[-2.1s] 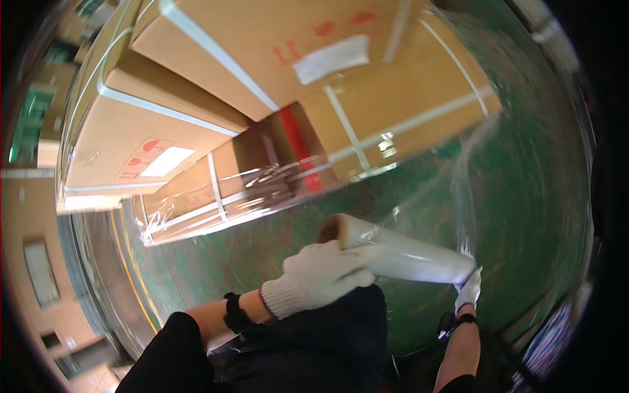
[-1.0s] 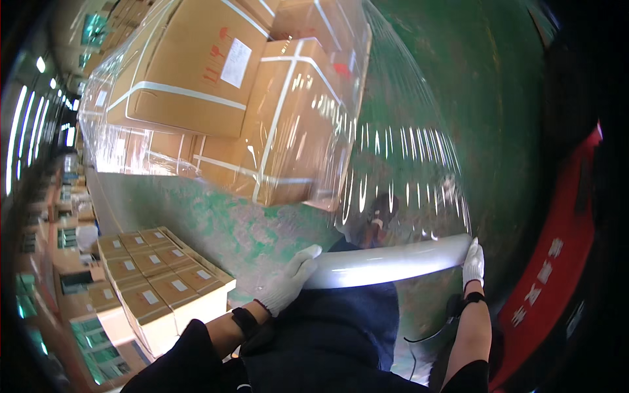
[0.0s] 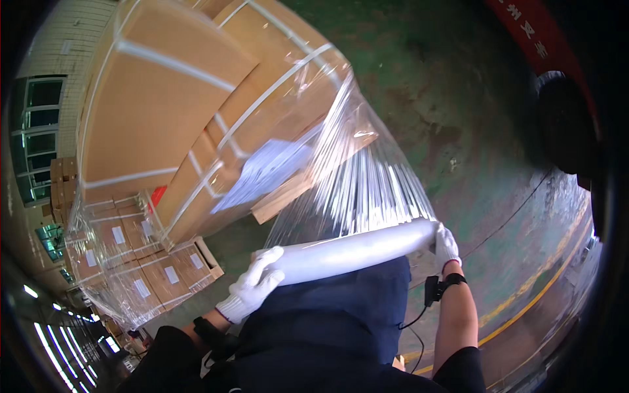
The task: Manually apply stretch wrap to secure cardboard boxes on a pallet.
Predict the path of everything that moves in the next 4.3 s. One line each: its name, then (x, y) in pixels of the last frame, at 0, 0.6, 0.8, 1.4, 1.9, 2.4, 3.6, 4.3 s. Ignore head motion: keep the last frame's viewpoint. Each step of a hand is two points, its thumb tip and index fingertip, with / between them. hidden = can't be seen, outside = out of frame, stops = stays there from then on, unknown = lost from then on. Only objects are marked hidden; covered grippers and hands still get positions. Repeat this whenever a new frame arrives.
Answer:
roll of clear stretch wrap: (356, 252) (269, 294) (246, 288) (200, 259) (166, 210) (146, 189) (135, 121) (156, 36)
left hand: (281, 274)/(279, 250) (211, 284)/(216, 270) (189, 269)/(196, 255) (154, 235)/(163, 221) (128, 200)/(140, 191) (117, 171)/(129, 163) (115, 102)/(124, 100) (125, 21)/(134, 12)
right hand: (441, 224)/(435, 230) (357, 309)/(354, 305) (322, 313)/(323, 308) (255, 294)/(258, 289) (207, 253)/(209, 245) (168, 231)/(174, 230) (139, 165)/(144, 162) (164, 62)/(168, 65)

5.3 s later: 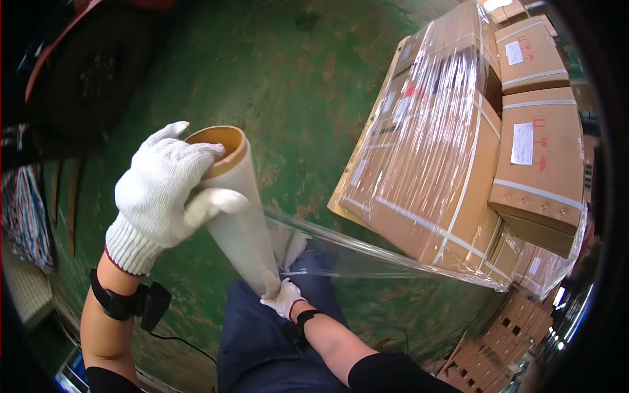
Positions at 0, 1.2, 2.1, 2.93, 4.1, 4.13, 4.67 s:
roll of clear stretch wrap: (246, 236) (402, 0) (459, 4) outside hidden hidden hidden
left hand: (243, 203)/(213, 150) outside outside/(501, 1) (507, 11)/(506, 15) unknown
right hand: (260, 298)/(280, 284) (298, 12)/(302, 25) outside outside unknown

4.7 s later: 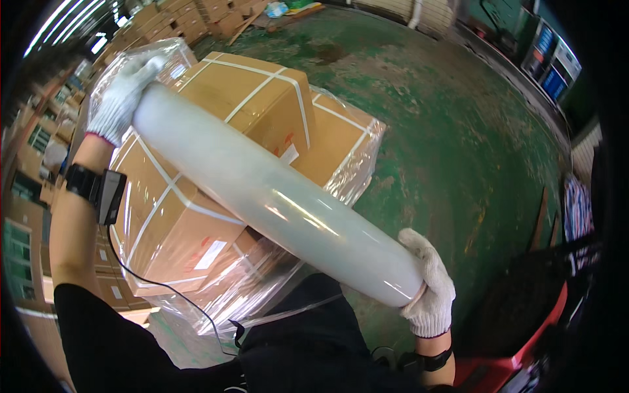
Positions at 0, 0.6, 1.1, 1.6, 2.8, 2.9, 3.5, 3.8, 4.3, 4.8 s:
roll of clear stretch wrap: (275, 200) (332, 109) (315, 127) (325, 104) (334, 93) (330, 91) (340, 101) stops
left hand: (163, 58)/(164, 54) (299, 42)/(279, 39) (350, 147)/(328, 141) (372, 183)/(383, 181) (376, 172)/(383, 163) (373, 170)/(380, 162) (374, 164)/(375, 166) (377, 150)/(376, 152) (371, 156)/(372, 153) (385, 152)/(381, 154)
right hand: (435, 257)/(408, 236) (405, 138)/(393, 148) (376, 144)/(370, 147) (326, 127)/(335, 126) (310, 142)/(288, 159) (314, 133)/(311, 149) (316, 38)/(294, 50) (343, 167)/(328, 186) (272, 186)/(267, 185) (284, 50)/(263, 54)

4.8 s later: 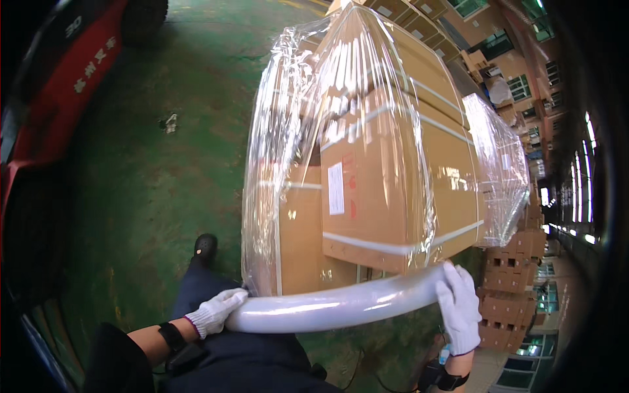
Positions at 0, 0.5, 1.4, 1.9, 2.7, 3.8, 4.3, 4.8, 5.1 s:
roll of clear stretch wrap: (342, 307) (335, 358) (303, 305) (299, 303) (328, 340) (321, 175) (316, 183) (310, 36) (313, 20)
left hand: (245, 295)/(247, 294) (216, 355)/(198, 335) (244, 306)/(242, 305) (246, 304)/(243, 305) (235, 348)/(228, 335) (209, 156)/(218, 166) (215, 169)/(223, 181) (227, 57)/(234, 72) (237, 33)/(238, 47)
right hand: (440, 291)/(454, 265) (428, 341)/(432, 319) (352, 300)/(355, 287) (348, 288)/(344, 280) (412, 315)/(417, 292) (472, 173)/(466, 154) (473, 187)/(470, 176) outside/(403, 4) outside

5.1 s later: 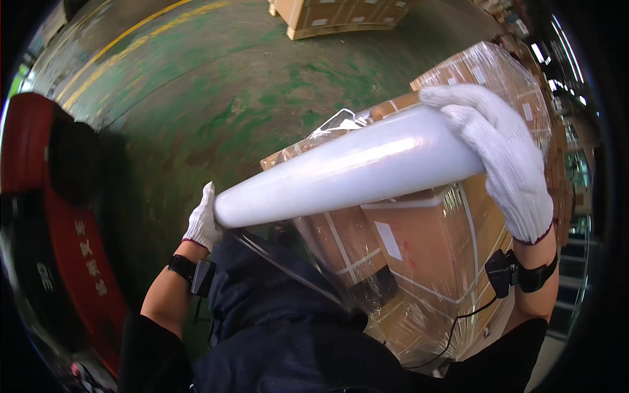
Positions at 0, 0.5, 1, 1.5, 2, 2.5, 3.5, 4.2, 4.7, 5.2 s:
roll of clear stretch wrap: (334, 175) (311, 73) (349, 59) (341, 91) (326, 103) (324, 98) (316, 119) (317, 121) (299, 81) (313, 105)
left hand: (209, 184)/(223, 193) (238, 103)/(247, 125) (341, 55)/(347, 44) (359, 70)/(393, 65) (375, 65)/(385, 70) (370, 52)/(380, 57) (372, 90)/(375, 91) (374, 89)/(378, 93) (395, 51)/(402, 63) (411, 70)/(418, 81)
right hand: (457, 115)/(433, 102) outside/(340, 2) (344, 19)/(350, 13) (233, 190)/(237, 203) (260, 179)/(258, 197) (248, 160)/(256, 155) (231, 183)/(236, 192) (260, 141)/(259, 148) (208, 129)/(209, 157) (219, 175)/(220, 194)

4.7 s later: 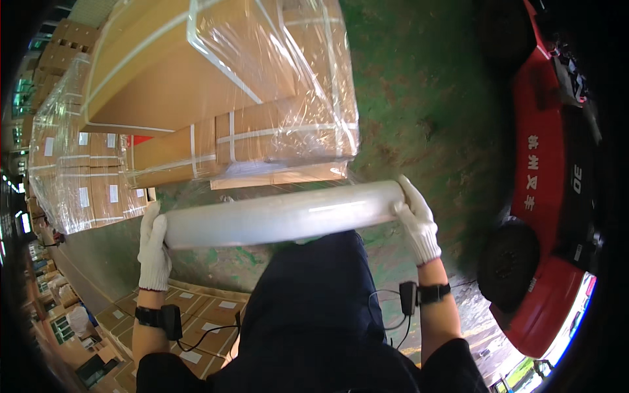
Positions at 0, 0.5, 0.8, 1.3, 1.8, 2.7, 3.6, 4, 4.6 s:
roll of clear stretch wrap: (285, 216) (283, 178) (289, 144) outside (309, 11) outside outside outside outside
left hand: (160, 219)/(157, 206) (153, 187)/(150, 176) (112, 149)/(124, 129) outside (106, 6)/(87, 22) unknown
right hand: (398, 204)/(404, 178) (406, 150)/(407, 137) (428, 119)/(420, 116) (422, 13)/(407, 16) (384, 21)/(371, 32) outside outside outside outside

